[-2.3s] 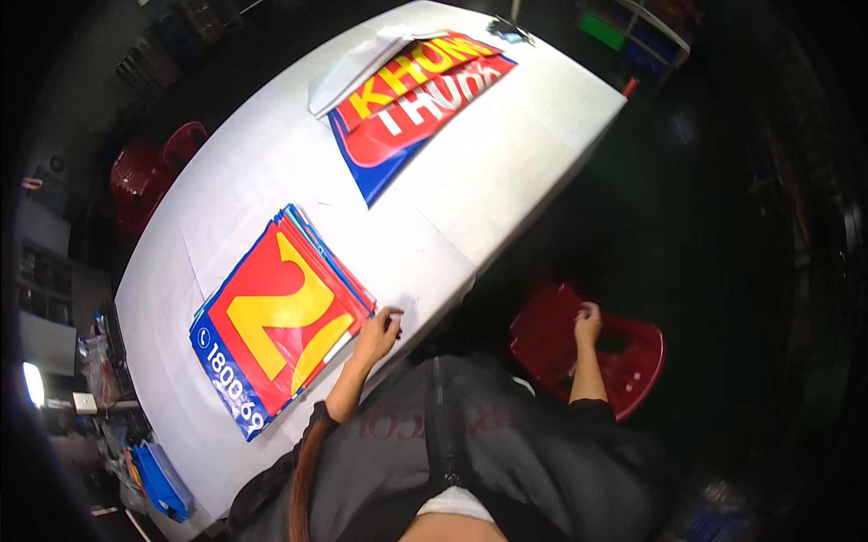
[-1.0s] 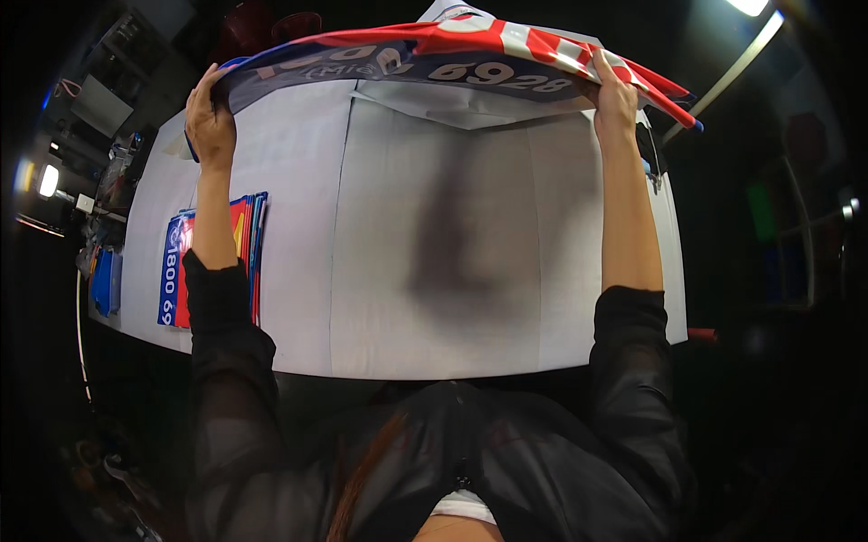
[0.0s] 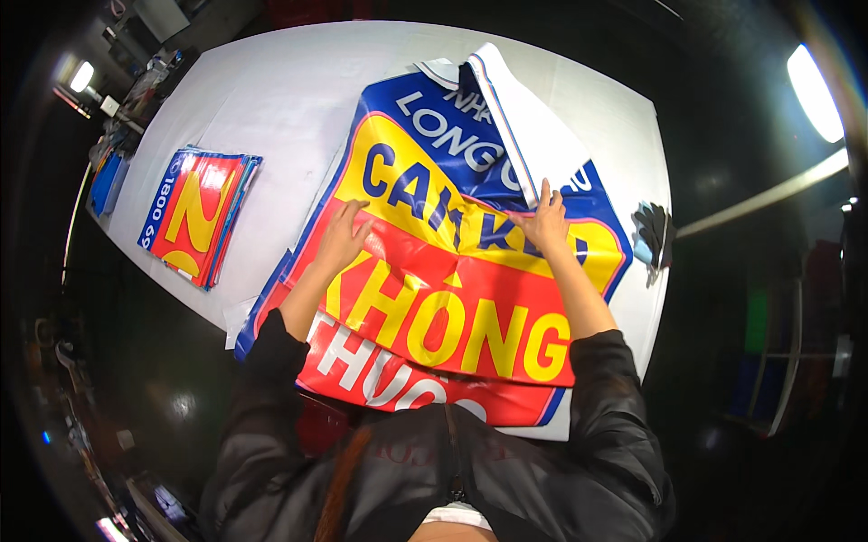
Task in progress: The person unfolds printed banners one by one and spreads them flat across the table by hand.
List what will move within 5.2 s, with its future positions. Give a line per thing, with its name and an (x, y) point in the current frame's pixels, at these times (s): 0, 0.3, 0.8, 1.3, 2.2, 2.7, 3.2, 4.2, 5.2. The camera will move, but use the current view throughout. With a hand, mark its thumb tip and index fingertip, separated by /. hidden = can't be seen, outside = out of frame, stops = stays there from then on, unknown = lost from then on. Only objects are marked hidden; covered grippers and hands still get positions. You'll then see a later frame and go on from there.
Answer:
red, yellow and blue 'CAM KẾT KHÔNG TĂNG GIÁ' banner: (448, 264) (453, 242) (470, 189) (461, 258) (472, 226) (450, 253) (465, 239) (451, 238) (478, 183)
left hand: (371, 225)/(364, 207) (345, 133)/(319, 132) (281, 204)/(282, 224) (263, 240)/(265, 246) (288, 253)/(263, 240) (303, 336)/(273, 355) (288, 266)/(296, 252) (331, 399)/(329, 388) (329, 296)/(339, 290)
right hand: (517, 220)/(546, 184) (576, 175)/(583, 169) (704, 145)/(710, 152) (665, 204)/(672, 206) (597, 322)/(619, 314) (580, 347)/(599, 329) (431, 329)/(428, 291) (499, 211)/(494, 208) (562, 100)/(566, 85)

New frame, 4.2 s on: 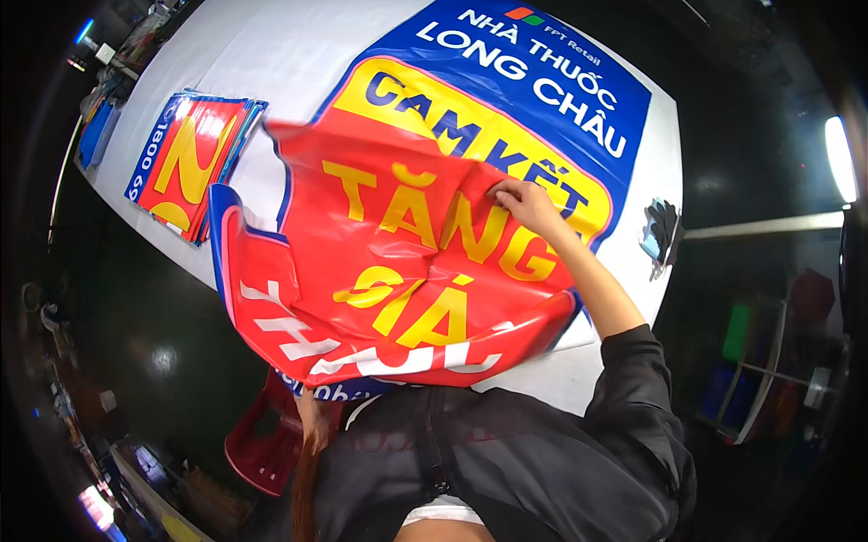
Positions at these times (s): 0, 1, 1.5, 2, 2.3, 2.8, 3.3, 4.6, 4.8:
red, yellow and blue 'CAM KẾT KHÔNG TĂNG GIÁ' banner: (441, 217) (474, 162) (479, 175) (513, 156) (538, 66) (531, 298) (498, 360) (576, 270) (579, 219)
left hand: (311, 372)/(309, 360) (313, 271)/(324, 263) (323, 273)/(335, 258) (291, 221)/(298, 205) outside (297, 487)/(285, 480) (387, 483)/(374, 466) (623, 339)/(625, 327) (631, 306)/(632, 289)
right hand: (494, 203)/(489, 198) (574, 91)/(580, 77) (571, 299)/(562, 311) (656, 224)/(659, 212) (803, 180)/(795, 163) (757, 397)/(764, 366) (614, 454)/(620, 442) (674, 338)/(670, 331) (683, 288)/(679, 282)

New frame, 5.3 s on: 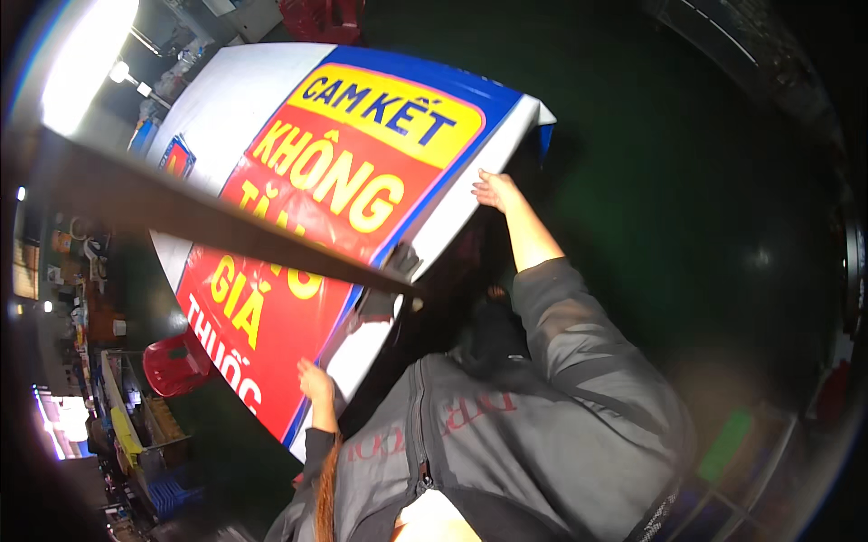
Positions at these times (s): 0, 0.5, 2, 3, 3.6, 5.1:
red, yellow and blue 'CAM KẾT KHÔNG TĂNG GIÁ' banner: (319, 210) (335, 181) (321, 208) (263, 280) (262, 228) (262, 228)
left hand: (313, 370)/(303, 360) (304, 382)/(297, 379) (325, 391)/(305, 385) (328, 500)/(325, 494) (325, 520)/(328, 525) (161, 187)/(161, 192)
right hand: (479, 169)/(478, 175) (491, 93)/(492, 95) (540, 87)/(538, 94) (224, 351)/(227, 329) (254, 319)/(253, 301) (162, 213)/(162, 203)

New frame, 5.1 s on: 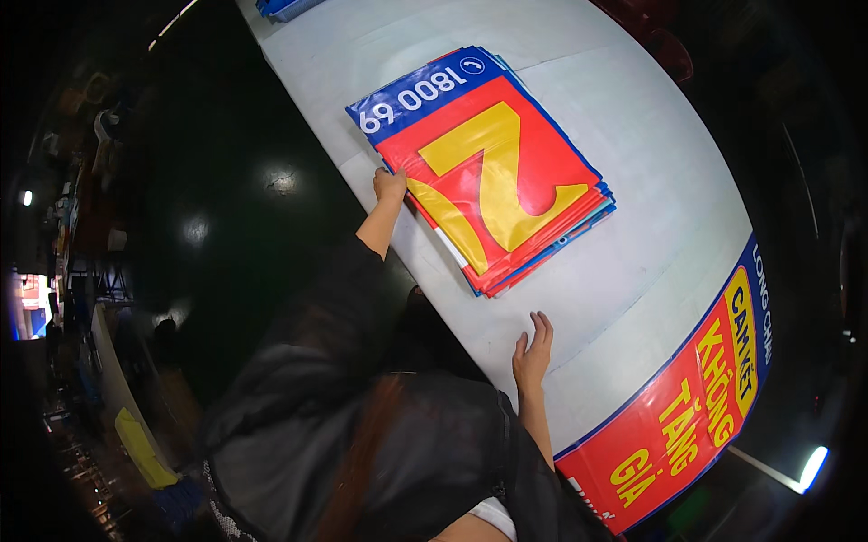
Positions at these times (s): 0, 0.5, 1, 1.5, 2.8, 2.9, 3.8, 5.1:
red and blue '20% MÁY ĐO HUYẾT ÁP' banner: (477, 169) (472, 159) (531, 174) (527, 194) (578, 206) (575, 216) (485, 136) (528, 163)
stack of folded banners with 'BỆNH' print: (556, 244) (556, 244) (556, 244) (446, 159) outside (350, 17) (337, 10) (337, 10)
left hand: (402, 167)/(385, 168) (389, 138)/(365, 130) (444, 121)/(437, 109) (384, 124)/(372, 123) outside outside (402, 67)/(423, 78) (382, 71)/(397, 76)
right hand: (530, 335)/(540, 316) (506, 266)/(510, 251) (499, 176)/(511, 171) (484, 214)/(491, 216) (619, 219)/(635, 232) (633, 200)/(645, 210) (495, 215)/(490, 193) (601, 376)/(605, 366)

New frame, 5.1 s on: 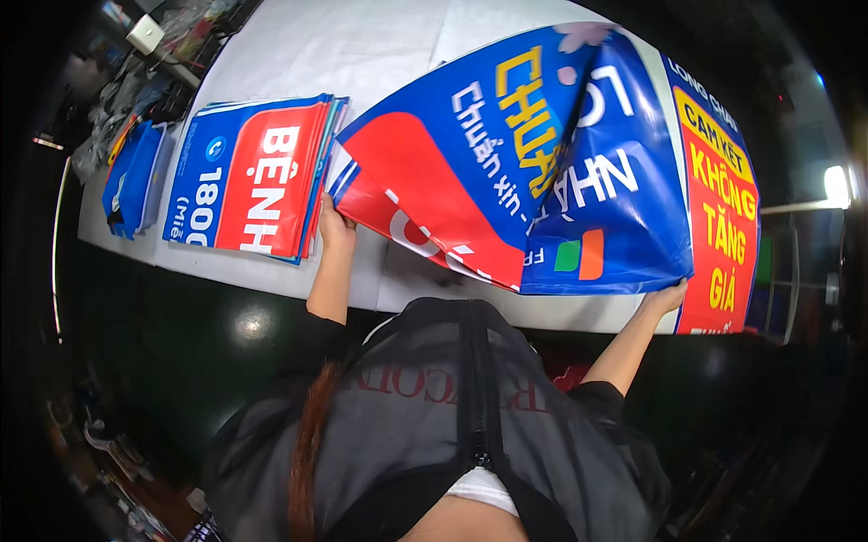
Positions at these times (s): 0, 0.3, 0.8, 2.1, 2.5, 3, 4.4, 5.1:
red and blue '20% MÁY ĐO HUYẾT ÁP' banner: (522, 169) (545, 207) (554, 220) (802, 230) (759, 261) (574, 227) (536, 174) (529, 175)
left hand: (321, 192)/(335, 184) (334, 185)/(348, 180) (406, 168)/(415, 164) unknown
right hand: (685, 276)/(680, 266) (628, 315)/(656, 338) (691, 296)/(727, 297) unknown

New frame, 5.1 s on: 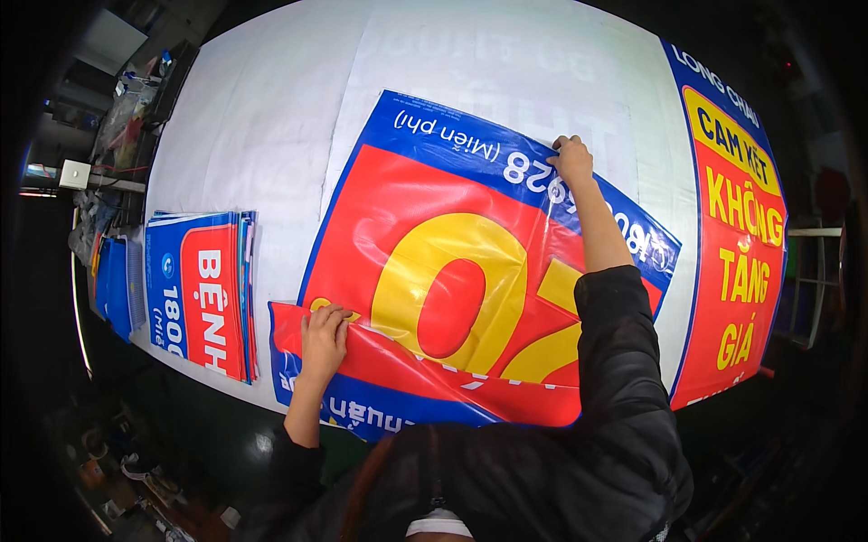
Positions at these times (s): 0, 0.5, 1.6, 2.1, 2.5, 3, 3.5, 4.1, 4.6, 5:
red and blue '20% MÁY ĐO HUYẾT ÁP' banner: (461, 285) (464, 282) (457, 336) (480, 395) (520, 261) (542, 154) (568, 134) (581, 50) (558, 336) (542, 358)
right hand: (552, 161)/(559, 146) (551, 157)/(558, 151) (544, 324)/(554, 319) (707, 351)/(715, 339) unknown

